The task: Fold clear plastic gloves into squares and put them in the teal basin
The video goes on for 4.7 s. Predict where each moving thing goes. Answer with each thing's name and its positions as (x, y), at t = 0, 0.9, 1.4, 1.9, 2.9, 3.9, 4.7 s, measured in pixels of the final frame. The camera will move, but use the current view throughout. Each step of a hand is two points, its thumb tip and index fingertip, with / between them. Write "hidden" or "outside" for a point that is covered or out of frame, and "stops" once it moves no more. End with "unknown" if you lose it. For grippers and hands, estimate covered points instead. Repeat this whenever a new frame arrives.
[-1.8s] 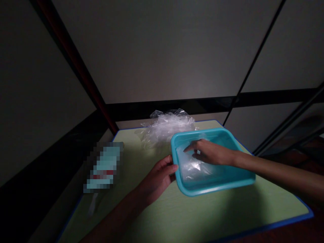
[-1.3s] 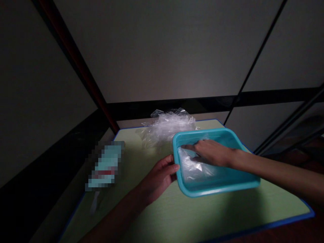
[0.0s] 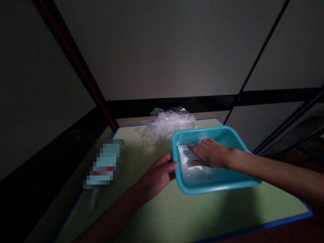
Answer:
teal plastic basin: (214, 161) (214, 132) (215, 129) (218, 128) (219, 131) stops
folded clear plastic glove: (195, 166) (211, 130) stops
clear plastic glove: hidden hidden hidden hidden hidden (152, 118) (179, 171)
left hand: (180, 165)/(185, 157) (191, 133)/(192, 130) (198, 126)/(197, 126) (198, 128)/(196, 129) (167, 165)/(165, 164) (163, 163)/(161, 161) (152, 152)/(163, 150)
right hand: (190, 164)/(189, 147) (236, 130)/(234, 120) (233, 136)/(231, 130) (235, 133)/(235, 127) (151, 141)/(153, 131) (155, 123)/(155, 110) (187, 164)/(180, 149)

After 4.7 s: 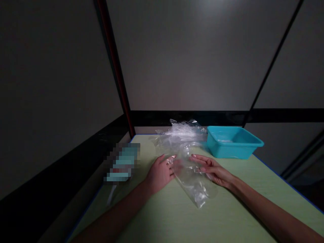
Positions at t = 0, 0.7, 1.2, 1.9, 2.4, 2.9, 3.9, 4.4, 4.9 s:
clear plastic glove: (192, 178) (192, 177) (187, 171) (200, 189) (191, 190) (189, 185) (197, 203) (191, 205) (191, 205)
left hand: (167, 156)/(177, 156) (182, 181)/(182, 175) (176, 165)/(173, 168) (172, 167)/(181, 156) (172, 163)/(166, 154) (167, 162)/(162, 154) (192, 197)/(199, 192) (183, 186)/(178, 168) (183, 175)/(182, 162)
right hand: (201, 172)/(194, 157) (202, 161)/(199, 151) (197, 170)/(197, 174) (200, 165)/(201, 168) (202, 172)/(200, 162) (209, 172)/(204, 157) (205, 164)/(200, 161) (188, 185)/(187, 165) (187, 175)/(185, 158)

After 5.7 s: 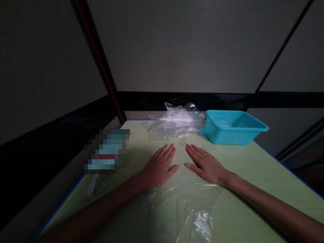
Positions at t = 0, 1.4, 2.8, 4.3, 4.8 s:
clear plastic glove: (184, 190) (183, 187) (186, 185) (183, 179) (181, 178)
left hand: (178, 167)/(176, 150) (172, 157)/(170, 142) (184, 185)/(180, 159) outside/(225, 239) outside

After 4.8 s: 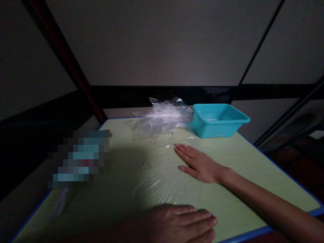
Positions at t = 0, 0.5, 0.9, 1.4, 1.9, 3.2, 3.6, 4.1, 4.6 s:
clear plastic glove: (169, 178) (170, 178) (169, 179) (169, 178) (169, 180) (173, 184) stops
left hand: outside/(214, 237) outside/(214, 237) outside/(213, 236) outside/(214, 235) outside (172, 190)/(163, 160) (173, 196)/(165, 163) (175, 198)/(164, 162) unknown
right hand: (180, 171)/(175, 149) (180, 162)/(172, 146) (175, 185)/(167, 161) (189, 162)/(183, 143) (188, 162)/(183, 143) (176, 167)/(169, 150) (163, 179)/(155, 158) (178, 174)/(174, 150) (187, 167)/(182, 146)

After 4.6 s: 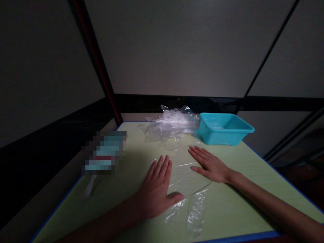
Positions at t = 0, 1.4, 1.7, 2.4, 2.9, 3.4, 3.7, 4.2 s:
right hand: (193, 170)/(188, 150) (173, 170)/(172, 150) (173, 173)/(172, 151) (193, 163)/(189, 147) (199, 154)/(197, 143) (202, 151)/(196, 151) (202, 152)/(195, 151) (204, 152)/(197, 153)

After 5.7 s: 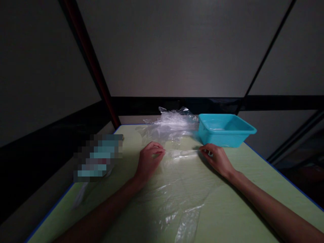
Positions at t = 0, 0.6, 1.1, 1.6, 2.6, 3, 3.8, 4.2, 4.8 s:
clear plastic glove: (177, 188) (173, 177) (164, 149) (160, 130) (165, 179) (168, 188) (176, 180) (167, 181) (168, 183)
left hand: (164, 152)/(167, 154) (156, 139)/(156, 141) (147, 120)/(147, 122) (142, 102)/(144, 103) (153, 224)/(162, 224) outside (160, 159)/(162, 150) (158, 157)/(162, 151) (162, 162)/(161, 149)
right hand: (203, 153)/(199, 152) (194, 139)/(195, 141) (183, 119)/(185, 121) (179, 102)/(180, 102) (205, 187)/(198, 188) (214, 211)/(208, 212) (184, 171)/(180, 151) (156, 171)/(158, 154) (162, 174)/(163, 154)

